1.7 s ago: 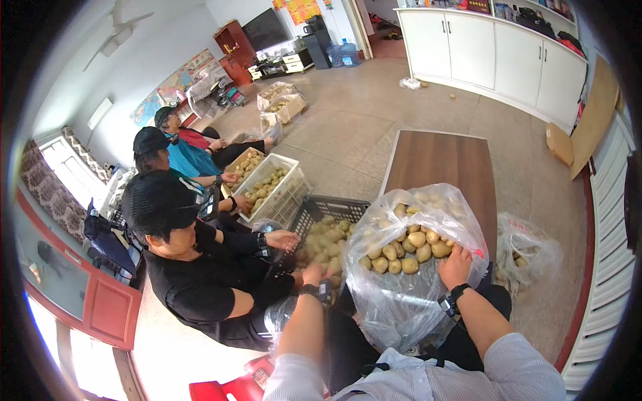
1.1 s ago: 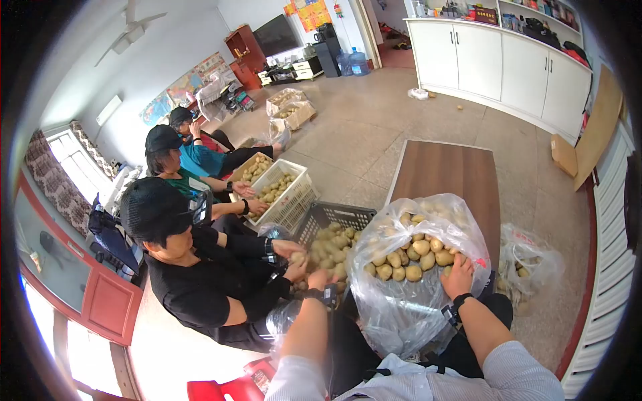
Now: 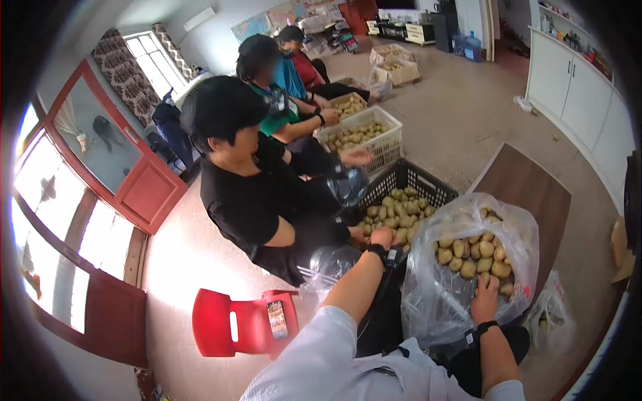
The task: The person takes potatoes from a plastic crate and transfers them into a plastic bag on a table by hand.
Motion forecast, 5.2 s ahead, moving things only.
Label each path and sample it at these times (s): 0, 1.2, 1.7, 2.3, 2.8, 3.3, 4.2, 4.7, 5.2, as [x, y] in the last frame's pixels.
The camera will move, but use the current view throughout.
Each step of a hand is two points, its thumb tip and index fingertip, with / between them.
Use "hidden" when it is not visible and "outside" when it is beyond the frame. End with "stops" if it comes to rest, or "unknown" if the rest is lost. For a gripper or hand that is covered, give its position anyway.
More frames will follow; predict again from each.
yellow-brown oval potato: [485, 278] [481, 277] [447, 254] [422, 233] [402, 231] [391, 227] hidden hidden hidden
yellowish oval potato: hidden hidden hidden hidden hidden [493, 286] [460, 260] [435, 238] [399, 228]
left hand: [396, 239]/[388, 240] [420, 232]/[421, 233] [444, 240]/[445, 249] [422, 224]/[426, 225] [403, 226]/[405, 228] [395, 239]/[391, 235] [448, 240]/[449, 245] [436, 226]/[441, 229] [409, 232]/[403, 230]
right hand: [481, 295]/[482, 276] [476, 279]/[483, 272] [446, 258]/[449, 251] [480, 282]/[490, 271] [486, 294]/[495, 279] [488, 297]/[493, 285] [457, 264]/[460, 262] [473, 286]/[481, 272] [478, 294]/[481, 281]

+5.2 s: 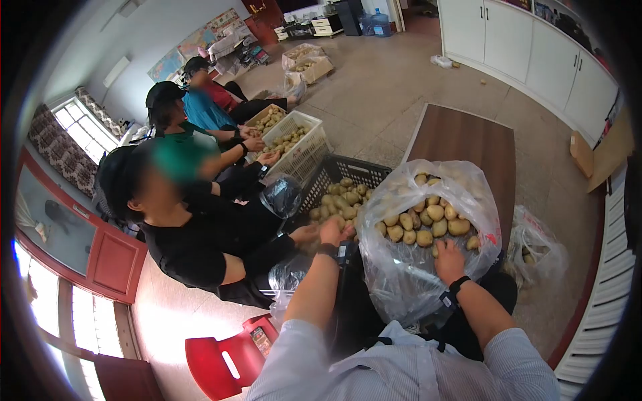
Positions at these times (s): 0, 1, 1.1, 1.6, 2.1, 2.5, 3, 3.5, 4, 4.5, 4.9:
small tan potato: [438, 250] [442, 251] [442, 251] [442, 253] [440, 255] [435, 249] [399, 238] [383, 234] [354, 218] [342, 222] [342, 223]
left hand: [350, 223]/[344, 222] [347, 231]/[337, 232] [348, 229]/[338, 231] [345, 229]/[338, 231] [344, 230]/[337, 232] [338, 216]/[339, 215] [371, 218]/[377, 224] [380, 222]/[384, 225] [347, 212]/[353, 212] [341, 221]/[338, 213] [343, 221]/[341, 219]
right hand: [442, 258]/[440, 244] [442, 262]/[440, 252] [443, 264]/[441, 253] [441, 265]/[441, 256] [441, 265]/[440, 256] [433, 255]/[436, 245] [401, 232]/[399, 235] [394, 243]/[397, 230] [453, 240]/[460, 225] [459, 238]/[471, 220] [456, 240]/[468, 218]

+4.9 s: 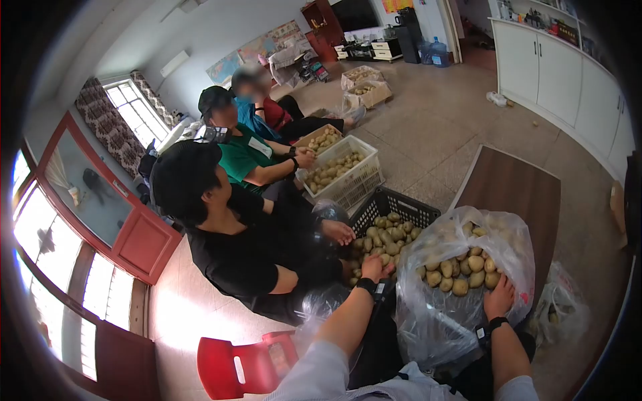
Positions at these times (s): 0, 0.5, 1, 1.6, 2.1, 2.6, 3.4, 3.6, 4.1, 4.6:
large oblong potato: [493, 280] [493, 280] [493, 280] [486, 286] [483, 290] [468, 297] [432, 293] [431, 291] [431, 285] [430, 284]
left hand: [385, 258]/[384, 255] [388, 258]/[384, 256] [380, 260]/[381, 250] [387, 261]/[384, 258] [384, 252]/[383, 251] [408, 256]/[410, 257] [436, 274]/[436, 279] stops
right hand: [490, 294]/[505, 274] [488, 294]/[504, 276] [484, 295]/[502, 277] [480, 298]/[496, 282] [479, 298]/[493, 281] [472, 291]/[469, 291] [434, 290]/[432, 295] [438, 287]/[436, 294] [441, 291]/[440, 293] [442, 291]/[440, 292]

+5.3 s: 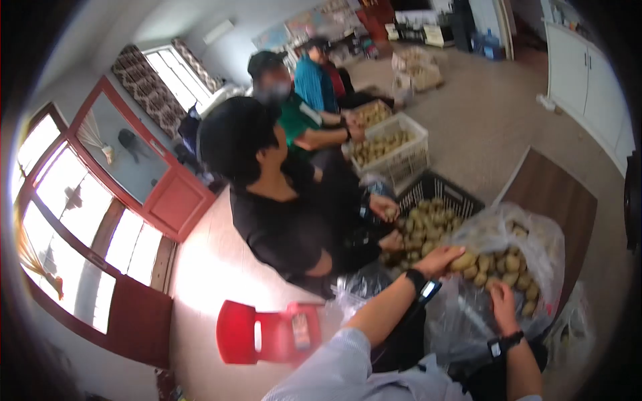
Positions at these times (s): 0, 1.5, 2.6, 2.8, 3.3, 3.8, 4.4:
large oblong potato: [462, 261] [416, 239] hidden hidden hidden hidden hidden
tan oblong potato: hidden [531, 292] [521, 297] [520, 299] [516, 293] [481, 291] [469, 261]
left hand: [463, 247]/[465, 253] [424, 237]/[424, 238] [428, 238]/[428, 239] [431, 237]/[431, 238] [446, 240]/[445, 239] [484, 272]/[480, 279] [469, 252]/[473, 255]
right hand: [494, 289]/[495, 284] [524, 303]/[538, 287] [516, 306]/[528, 291] [514, 308]/[526, 294] [511, 299]/[522, 287] [484, 290]/[490, 283] [505, 307]/[517, 296]

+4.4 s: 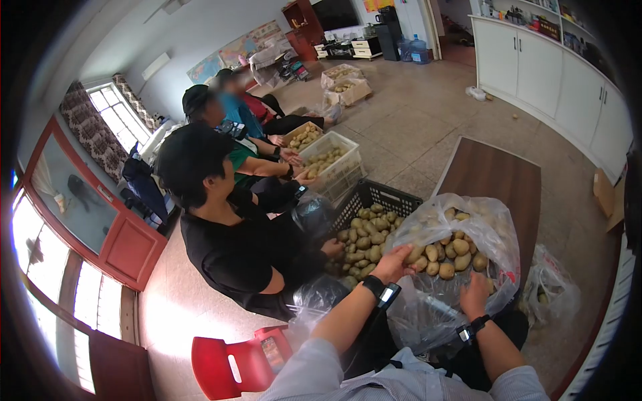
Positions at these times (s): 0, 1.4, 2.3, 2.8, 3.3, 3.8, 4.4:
small yellowish potato: [488, 286] [457, 280] [394, 255] [367, 251] hidden hidden hidden
rounded tan potato: hidden hidden [445, 269] [445, 269] [445, 269] [445, 269] [433, 276]
left hand: [410, 245]/[416, 248] [370, 239]/[373, 242] [392, 245]/[397, 248] [376, 255]/[366, 260] [380, 242]/[379, 242] stops
right hand: [464, 287]/[473, 274] [454, 281]/[455, 277] [428, 292]/[430, 282] [439, 290]/[441, 274] [423, 273]/[420, 257] [426, 269]/[418, 261] [440, 283]/[440, 269]

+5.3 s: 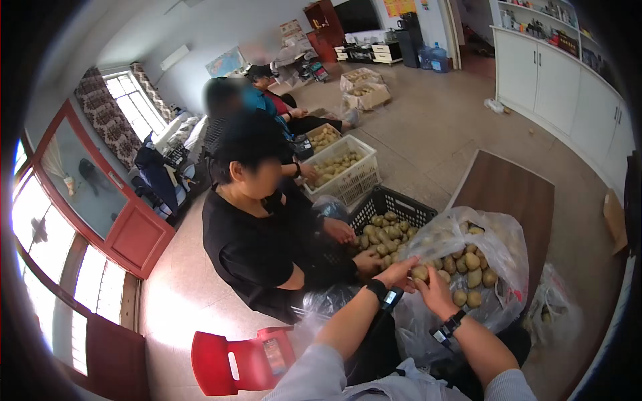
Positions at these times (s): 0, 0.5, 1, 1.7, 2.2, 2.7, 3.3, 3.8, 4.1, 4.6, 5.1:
rounded tan potato: [420, 273] [391, 257] [380, 256] hidden hidden hidden hidden hidden hidden hidden hidden
pale elongated potato: [475, 299] [475, 299] [476, 298] [461, 297] [431, 281] [405, 266] [381, 256] hidden hidden hidden hidden
yellow-green oval potato: hidden hidden hidden hidden hidden hidden hidden [465, 298] [460, 297] [434, 289] [404, 267]
left hand: [418, 255]/[423, 268] [387, 246]/[392, 248] [374, 248]/[381, 251] [382, 255]/[376, 259] [404, 253]/[406, 259] [406, 251]/[412, 263] [378, 250]/[381, 252] [382, 263]/[372, 263] [381, 258]/[374, 261] [401, 255]/[405, 262] [402, 260]/[404, 262]
right hand: [419, 280]/[427, 268] [450, 301]/[454, 288] [459, 303]/[458, 291] [461, 292]/[460, 290] [429, 283]/[431, 280] [429, 288]/[434, 275] [471, 303]/[472, 291] [460, 305]/[467, 290] [456, 300]/[465, 293] [437, 284]/[436, 288] [422, 275]/[423, 271]

